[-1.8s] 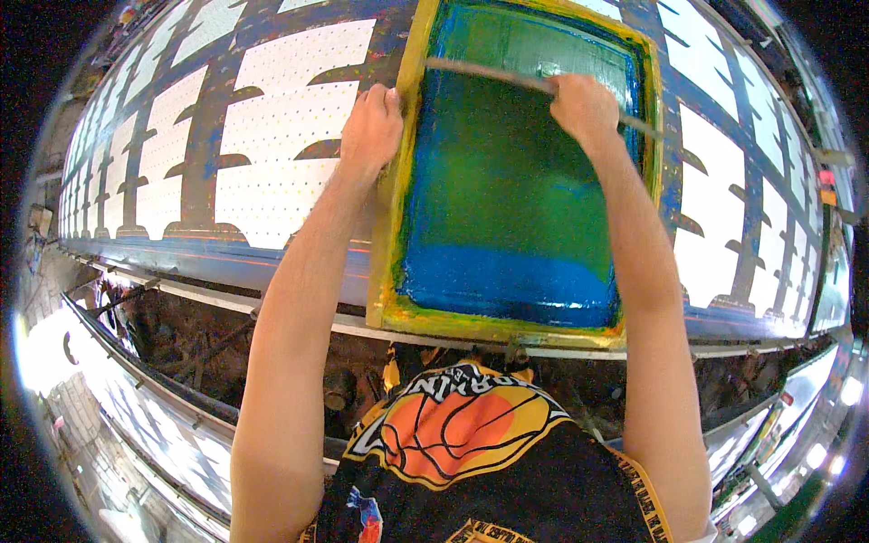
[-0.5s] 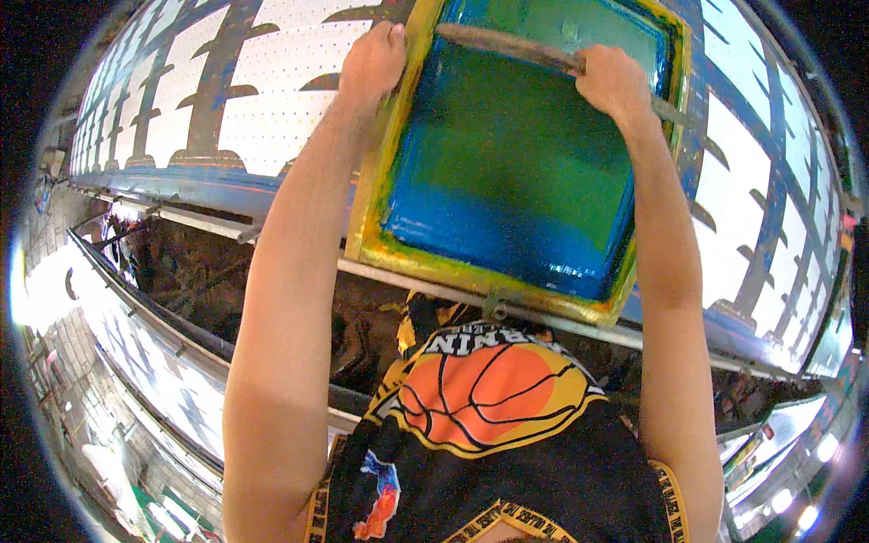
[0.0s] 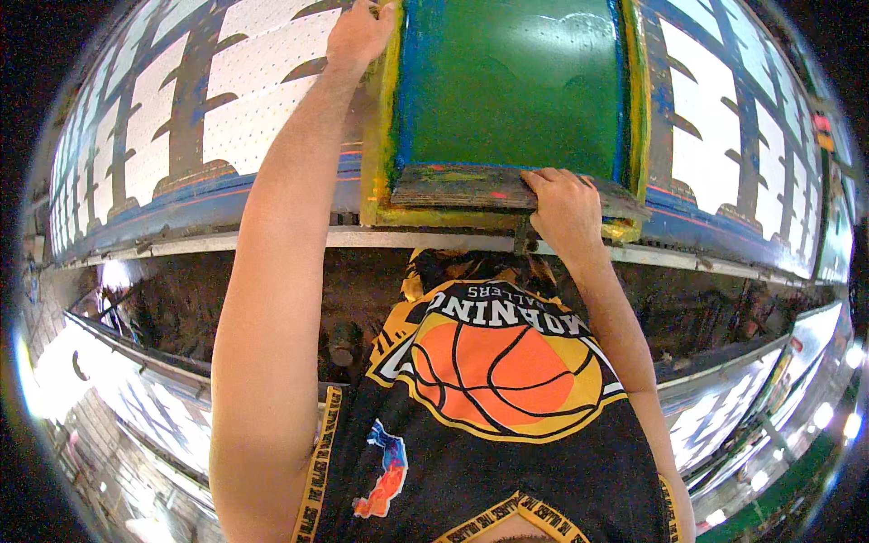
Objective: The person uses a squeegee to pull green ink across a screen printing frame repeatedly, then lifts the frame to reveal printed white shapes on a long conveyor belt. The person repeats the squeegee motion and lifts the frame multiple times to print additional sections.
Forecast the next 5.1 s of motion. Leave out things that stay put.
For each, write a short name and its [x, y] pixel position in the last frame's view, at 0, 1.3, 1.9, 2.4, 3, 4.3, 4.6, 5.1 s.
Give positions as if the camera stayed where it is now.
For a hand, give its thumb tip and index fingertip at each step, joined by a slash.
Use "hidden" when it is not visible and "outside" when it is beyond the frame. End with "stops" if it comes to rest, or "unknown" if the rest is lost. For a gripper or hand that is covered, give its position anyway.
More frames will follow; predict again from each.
yellow screen printing frame with green mesh: [513, 81] [526, 63] [539, 57] [676, 94] [715, 131] [691, 137] [694, 139] [693, 127]
wide paint-stained wooden squeegee: [516, 190] [506, 218] [509, 223] [655, 226] [699, 243] [709, 236] [701, 224] [709, 138]
left hand: [384, 2]/[373, 13] [364, 12]/[343, 19] [353, 11]/[335, 15] outside [642, 47]/[619, 35] [640, 48]/[623, 46] [644, 48]/[627, 47] [638, 52]/[620, 48]
right hand: [543, 200]/[527, 175] [614, 187]/[634, 160] [640, 189]/[656, 158] [725, 204]/[733, 181] [734, 224]/[744, 203] [729, 243]/[721, 225] [719, 236]/[712, 216] [717, 154]/[713, 138]

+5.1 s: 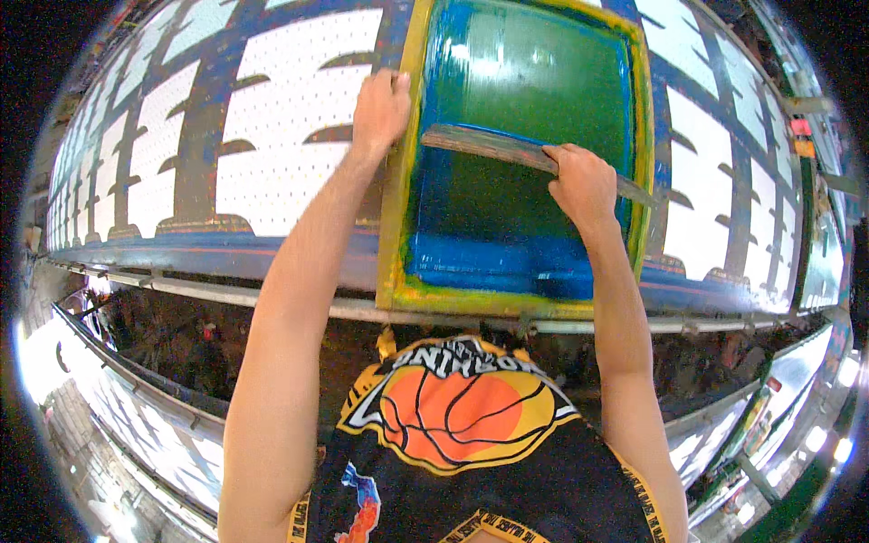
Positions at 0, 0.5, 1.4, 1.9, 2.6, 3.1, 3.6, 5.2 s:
wide paint-stained wooden squeegee: [540, 156] [537, 19] [531, 2] [518, 73] [516, 270] [520, 248] [532, 186] [568, 168]
left hand: [404, 76]/[395, 79] [393, 81]/[386, 84] [393, 83]/[385, 85] [383, 75]/[382, 86] [396, 66]/[389, 76] [402, 66]/[393, 68] [388, 74]/[384, 79] [388, 79]/[385, 84]
right hand: [558, 175]/[550, 153] [548, 24]/[555, 20] [537, 5]/outside [542, 73]/[524, 64] [535, 291]/[524, 260] [541, 264]/[534, 244] [559, 193]/[547, 181] [570, 173]/[575, 173]

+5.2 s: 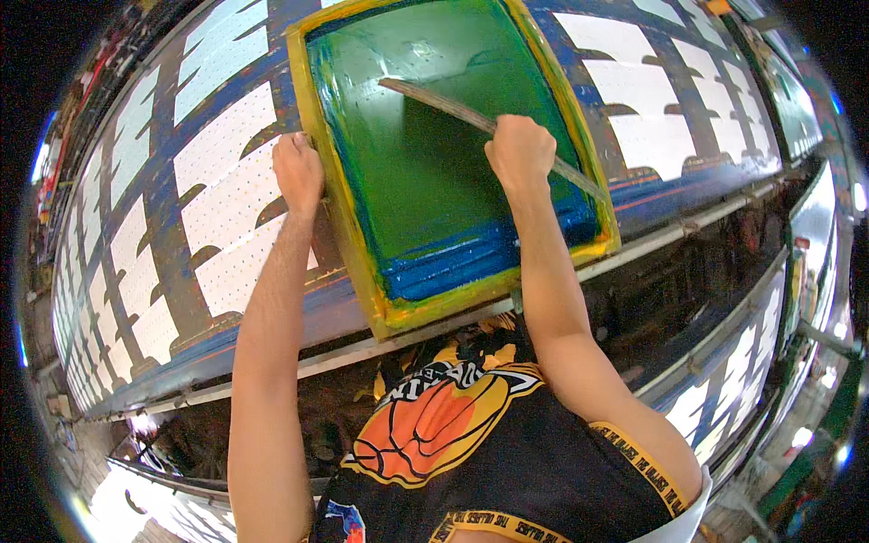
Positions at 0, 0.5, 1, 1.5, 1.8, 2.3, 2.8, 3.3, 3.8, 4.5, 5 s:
yellow screen printing frame with green mesh: [441, 143] [457, 143] [454, 135] [437, 128] [457, 124] [465, 120] [609, 85] [645, 96] [642, 110] [628, 118] [632, 116]
wide paint-stained wooden squeegee: [496, 130] [494, 231] [494, 238] [501, 276] [500, 277] [504, 283] [655, 214] [679, 216] [675, 216] [664, 204] [667, 196]
left hand: [299, 134]/[300, 139] [307, 116]/[300, 122] [314, 121]/[295, 122] [299, 127]/[283, 135] [298, 130]/[286, 134] [286, 139]/[276, 146] [466, 49]/[440, 54] [552, 59]/[525, 60] [540, 65]/[514, 66] [553, 60]/[530, 60] [560, 59]/[536, 59]
right hand: [495, 134]/[501, 131] [509, 236]/[498, 224] [517, 246]/[504, 236] [524, 293]/[518, 264] [582, 195]/[593, 169] [594, 191]/[599, 162] [682, 156]/[685, 139] [700, 167]/[702, 151] [705, 162]/[706, 144] [692, 205]/[678, 189] [701, 197]/[686, 179]

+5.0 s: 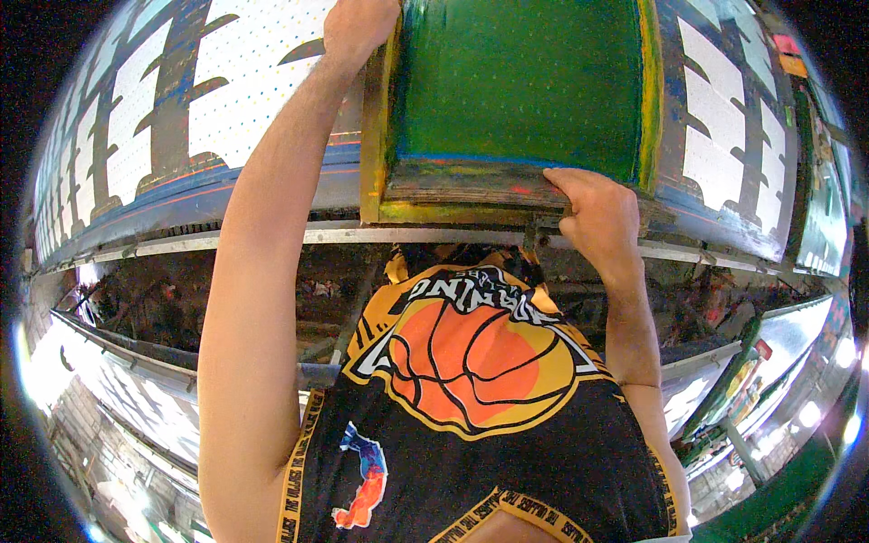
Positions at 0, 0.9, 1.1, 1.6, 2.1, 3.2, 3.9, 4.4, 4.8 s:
yellow screen printing frame with green mesh: [519, 68] [526, 53] [522, 46] [522, 50] [517, 67] [516, 69] [499, 48] [535, 45] [547, 43]
wide paint-stained wooden squeegee: [516, 186] [533, 56] outside outside outside [520, 200] [520, 215] stops
left hand: outside outside outside/[365, 1] outside/[361, 2] outside outside outside/[343, 1] outside/[340, 5] outside/[332, 2]
right hand: [572, 207]/[551, 171] [568, 74]/[549, 48] outside outside outside [558, 214]/[541, 187] [637, 176]/[651, 154] [622, 173]/[637, 142] [645, 174]/[663, 140]

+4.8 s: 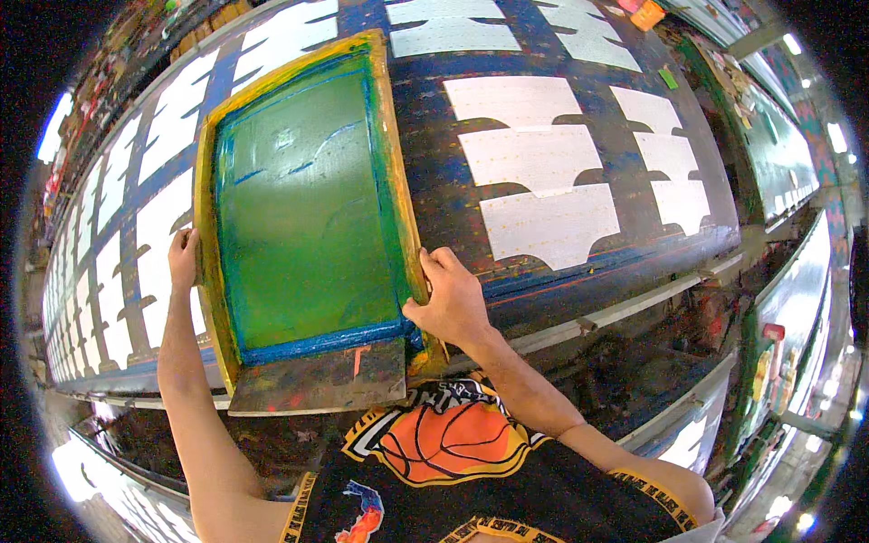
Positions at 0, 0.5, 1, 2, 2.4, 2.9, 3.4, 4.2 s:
yellow screen printing frame with green mesh: [310, 217] [489, 174] [544, 173] [524, 197] [529, 197] [532, 199] [528, 190] [524, 187]
wide paint-stained wooden squeegee: [320, 379] [526, 321] [579, 315] [555, 310] [559, 304] [556, 294] [550, 241] [511, 51]
left hand: [194, 229]/[195, 231] [310, 146]/[294, 151] [387, 150]/[364, 154] [412, 149]/[391, 150] [409, 144]/[398, 149] [413, 143]/[404, 148] [415, 148]/[400, 153] [400, 154]/[393, 166]
right hand: [416, 297]/[430, 247] [598, 235]/[602, 206] [636, 242]/[638, 215] [588, 321]/[569, 303] [599, 304]/[578, 286] [591, 298]/[569, 278] [576, 248]/[557, 229] [515, 59]/[516, 47]

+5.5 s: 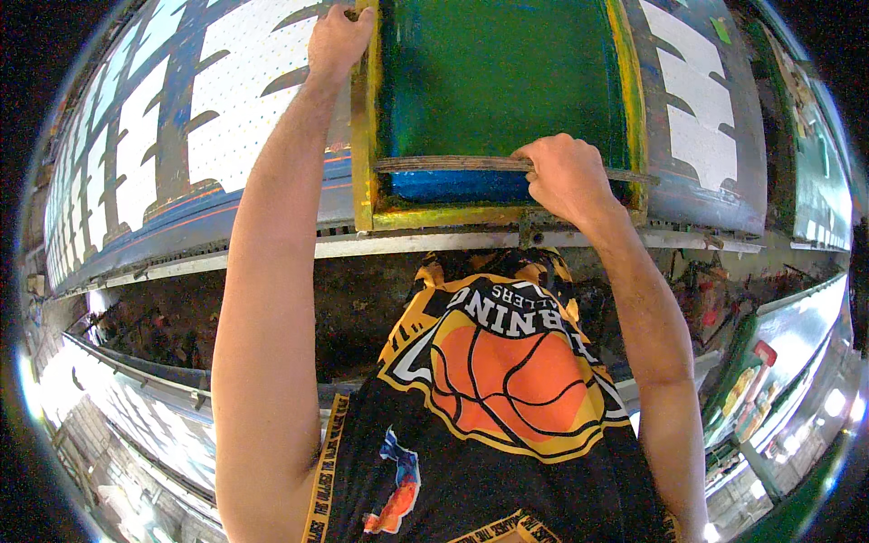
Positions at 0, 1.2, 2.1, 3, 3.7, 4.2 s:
yellow screen printing frame with green mesh: [502, 75] [507, 55] [599, 40] [697, 104] [664, 108] [683, 121]
wide paint-stained wooden squeegee: [513, 166] [507, 223] [598, 208] [690, 230] [711, 229] [710, 218]
left hand: [365, 7]/[349, 12] [344, 24]/[328, 29] outside [611, 31]/[590, 25] [612, 34]/[583, 26] [625, 30]/[605, 29]
right hand: [541, 177]/[522, 161] [610, 136]/[622, 113] [694, 128]/[699, 107] [733, 176]/[737, 158] [717, 246]/[712, 229] [727, 223]/[717, 206]

